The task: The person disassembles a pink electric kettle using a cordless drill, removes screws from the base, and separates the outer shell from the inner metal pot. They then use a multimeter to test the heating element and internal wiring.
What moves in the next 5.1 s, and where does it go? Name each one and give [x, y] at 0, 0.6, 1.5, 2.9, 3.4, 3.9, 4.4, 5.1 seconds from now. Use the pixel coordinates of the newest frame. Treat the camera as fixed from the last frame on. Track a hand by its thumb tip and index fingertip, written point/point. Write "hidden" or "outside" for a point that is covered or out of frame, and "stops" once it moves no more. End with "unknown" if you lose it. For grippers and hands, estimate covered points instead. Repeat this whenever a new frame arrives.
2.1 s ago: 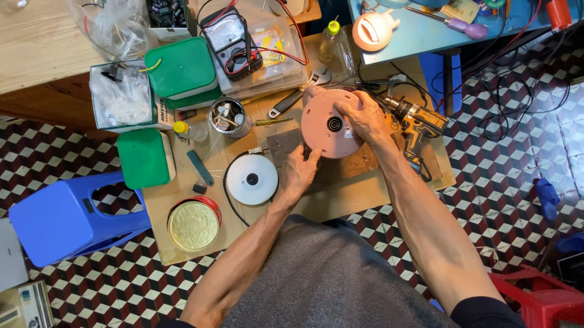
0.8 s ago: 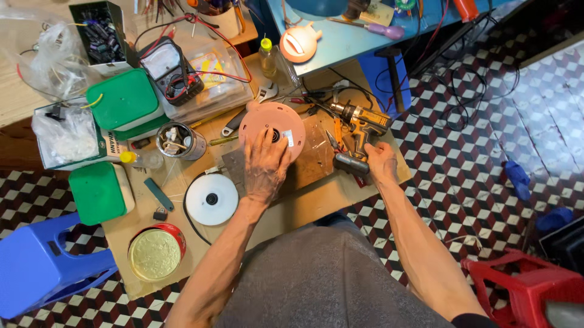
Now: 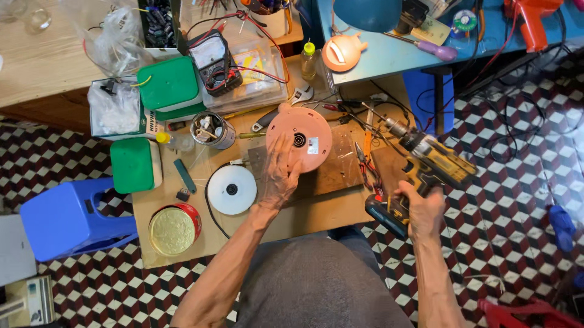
yellow and black cordless drill: [429, 168] [360, 209] [338, 155] [318, 169] [376, 180] [408, 173] [388, 150] [406, 160]
left hand: [301, 161]/[291, 136] [319, 157]/[315, 139] [318, 160]/[317, 139] [320, 157]/[317, 150] [316, 150]/[311, 143] [309, 157]/[307, 148] [311, 145]/[311, 137] [313, 143]/[310, 137]
right hand: [402, 182]/[410, 177] [342, 213]/[358, 211] [328, 184]/[340, 179] [309, 190]/[323, 178] [355, 198]/[362, 188] [384, 189]/[386, 179] [372, 171]/[374, 160] [384, 182]/[386, 175]

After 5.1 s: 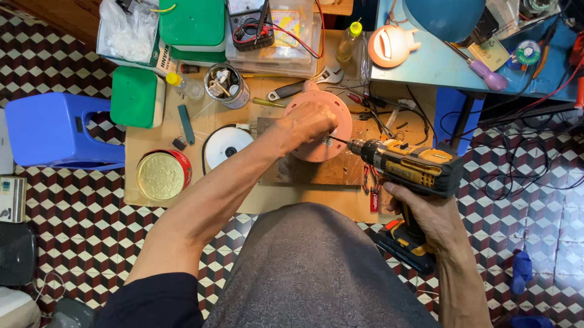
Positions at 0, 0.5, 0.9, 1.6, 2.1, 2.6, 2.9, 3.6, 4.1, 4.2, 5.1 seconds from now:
yellow and black cordless drill: [416, 173] [414, 167] [407, 164] [374, 143] [368, 136] [371, 136] [370, 135] [329, 93] [327, 93] [327, 94] [355, 127]
left hand: [322, 128]/[321, 122] [323, 132]/[319, 126] [325, 127]/[318, 124] [271, 158]/[268, 154] [283, 118]/[274, 98] [291, 125]/[289, 99] [290, 125]/[288, 99] [290, 125]/[286, 100] [307, 120]/[301, 111] [308, 119]/[300, 111] [304, 112]/[298, 109]
right hand: [387, 188]/[390, 181] [386, 180]/[388, 170] [381, 182]/[388, 171] [348, 161]/[357, 148] [341, 155]/[350, 146] [343, 153]/[351, 143] [343, 154]/[352, 145] [331, 125]/[337, 108] [327, 124]/[338, 108] [327, 126]/[336, 107] [341, 158]/[344, 133]

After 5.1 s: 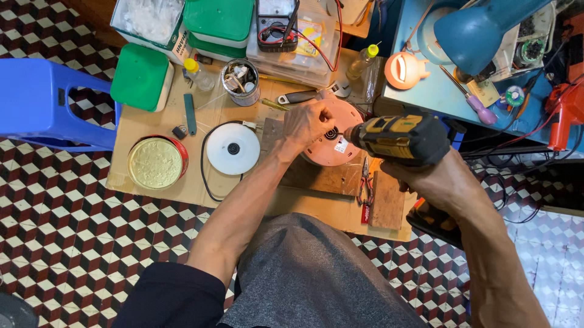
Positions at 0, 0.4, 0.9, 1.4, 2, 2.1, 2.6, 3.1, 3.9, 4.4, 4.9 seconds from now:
yellow and black cordless drill: [401, 140] [383, 141] [385, 139] [372, 135] [364, 148] [362, 162] [314, 178] [331, 187] [430, 182] [407, 176] [415, 188]
left hand: [333, 120]/[326, 116] [280, 134]/[276, 129] [278, 162]/[276, 158] [314, 148]/[304, 117] [322, 151]/[311, 125] [322, 147]/[312, 127] [319, 142]/[312, 131] [315, 140]/[309, 135] [287, 168]/[282, 165] [286, 163]/[281, 160] [285, 169]/[281, 161]
right hand: [385, 167]/[387, 145] [371, 168]/[372, 151] [373, 168]/[378, 158] [366, 162]/[364, 133] [355, 150]/[355, 128] [349, 156]/[349, 129] [337, 161]/[350, 134] [352, 172]/[359, 151] [406, 183]/[416, 153] [402, 189]/[408, 157] [395, 156]/[394, 146]

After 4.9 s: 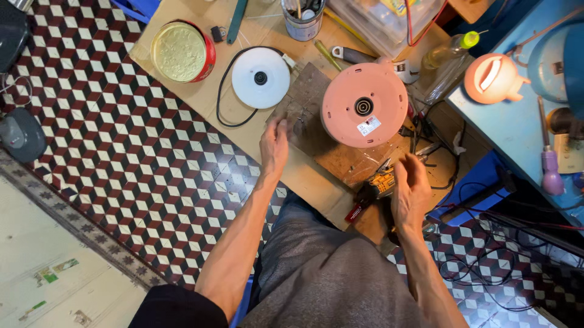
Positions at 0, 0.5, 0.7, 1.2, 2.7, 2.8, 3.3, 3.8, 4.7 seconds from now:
round pink kettle base cover: [364, 106] [361, 102] [361, 101] [362, 97] [362, 97] [364, 91] [406, 69] [406, 78] [370, 86]
left hand: [283, 123]/[284, 114] [332, 102]/[321, 83] [333, 101]/[319, 82] [325, 97]/[319, 81] [321, 93]/[322, 77] [323, 89]/[324, 73] [349, 90]/[365, 53] [388, 72]/[387, 58] [342, 65]/[353, 59]
right hand: [399, 165]/[405, 156] [393, 121]/[400, 105] [393, 120]/[402, 105] [393, 116]/[404, 104] [408, 100]/[405, 91] [415, 89]/[414, 76] [469, 67]/[464, 65] [434, 112]/[426, 107] [385, 122]/[386, 107]

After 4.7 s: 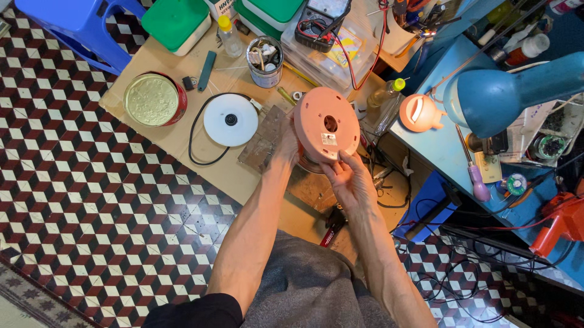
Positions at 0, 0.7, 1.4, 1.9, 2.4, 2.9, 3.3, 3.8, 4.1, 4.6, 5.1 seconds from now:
round pink kettle base cover: [328, 125] [327, 123] [327, 124] [328, 124] [336, 118] [343, 101] [325, 85] [337, 92] [339, 95] [340, 100] [341, 92]
left hand: [304, 109]/[312, 105] [314, 109]/[318, 102] [312, 113]/[313, 104] [308, 110]/[315, 106] [293, 117]/[290, 104] [307, 111]/[301, 95] [298, 108]/[291, 99] [306, 111]/[306, 98] [311, 113]/[313, 96] [311, 113]/[312, 95] [315, 109]/[313, 96]
right hand: [343, 153]/[344, 141] [338, 152]/[340, 141] [337, 151]/[339, 143] [341, 149]/[340, 143] [364, 135]/[364, 127] [389, 98]/[379, 98] [343, 136]/[343, 128] [324, 133]/[328, 125] [308, 118]/[314, 108] [311, 112]/[310, 103] [313, 112]/[318, 109]

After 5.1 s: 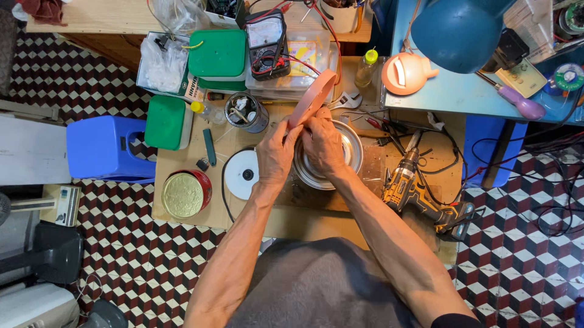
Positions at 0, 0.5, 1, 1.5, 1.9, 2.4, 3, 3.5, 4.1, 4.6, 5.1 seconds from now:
round pink kettle base cover: [313, 98] [305, 98] [271, 129] [257, 165] [254, 173] stops
left hand: [299, 127]/[291, 117] [292, 127]/[288, 123] [256, 146]/[254, 144] [241, 181]/[239, 177] [302, 168]/[300, 158] [311, 147]/[310, 144] [309, 172]/[305, 163] [310, 171]/[307, 165] [311, 169]/[308, 163] [310, 168]/[307, 161] [294, 170]/[283, 151]
right hand: [302, 128]/[303, 123] [299, 132]/[301, 126] [307, 132]/[311, 121] [383, 186]/[386, 180] [349, 192]/[363, 173] [336, 189]/[347, 169] [336, 188]/[346, 167] [334, 192]/[344, 171] [333, 190]/[344, 169] [333, 191]/[343, 170] [345, 157]/[347, 141]

